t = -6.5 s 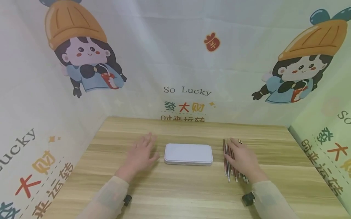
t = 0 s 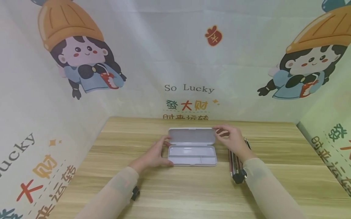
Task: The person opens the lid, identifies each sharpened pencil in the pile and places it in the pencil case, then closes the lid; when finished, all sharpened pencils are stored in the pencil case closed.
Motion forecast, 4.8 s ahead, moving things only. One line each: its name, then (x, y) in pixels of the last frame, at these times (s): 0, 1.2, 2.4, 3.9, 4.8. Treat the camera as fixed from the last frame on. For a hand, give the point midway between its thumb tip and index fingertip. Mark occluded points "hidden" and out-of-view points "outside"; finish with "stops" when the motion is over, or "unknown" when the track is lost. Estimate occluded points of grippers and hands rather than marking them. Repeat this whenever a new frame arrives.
black pencil: (251, 152) (251, 152) (251, 152) (257, 158) (255, 156)
right hand: (207, 130) (205, 131) (237, 139) (243, 148) (241, 146)

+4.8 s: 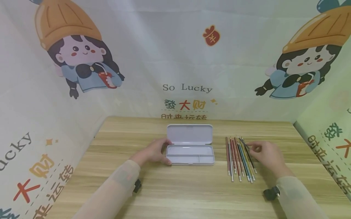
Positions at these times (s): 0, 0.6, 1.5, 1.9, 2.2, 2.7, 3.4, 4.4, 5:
black pencil: (252, 153) (241, 153) (219, 153) (210, 152) (204, 150) (194, 150) (190, 152) stops
right hand: (239, 145) (230, 151) (209, 150) (200, 148) (195, 147) (187, 147) (182, 148) (190, 147) (207, 147)

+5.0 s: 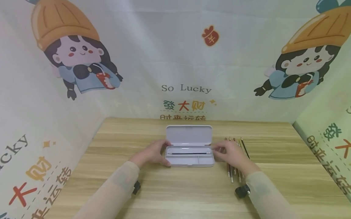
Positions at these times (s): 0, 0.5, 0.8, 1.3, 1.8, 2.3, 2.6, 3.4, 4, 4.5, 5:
black pencil: (247, 152) (247, 152) (247, 152) (249, 156) (250, 156) (251, 155) (251, 155) (239, 150) (224, 153) (211, 152) (202, 151)
right hand: (206, 148) (222, 147) (230, 145) (237, 146) (237, 147) (238, 147) (238, 147) (227, 147) (215, 150) (202, 148) (194, 148)

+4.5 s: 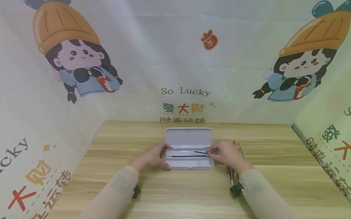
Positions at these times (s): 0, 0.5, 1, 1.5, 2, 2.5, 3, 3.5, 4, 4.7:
black pencil: (211, 154) (201, 154) (192, 153) (189, 154) stops
right hand: (202, 150) (194, 151) (184, 150) (182, 150) (183, 150) (199, 149) (213, 146) (226, 149) (231, 152) (232, 153)

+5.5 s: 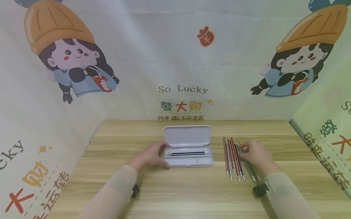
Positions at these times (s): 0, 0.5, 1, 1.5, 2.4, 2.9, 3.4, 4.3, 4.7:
teal pencil: (245, 160) (241, 157) (232, 157) (219, 156) (197, 152) (189, 152) stops
right hand: (231, 149) (227, 150) (219, 152) (208, 153) (189, 149) (182, 150) (180, 150) (189, 148) (201, 148)

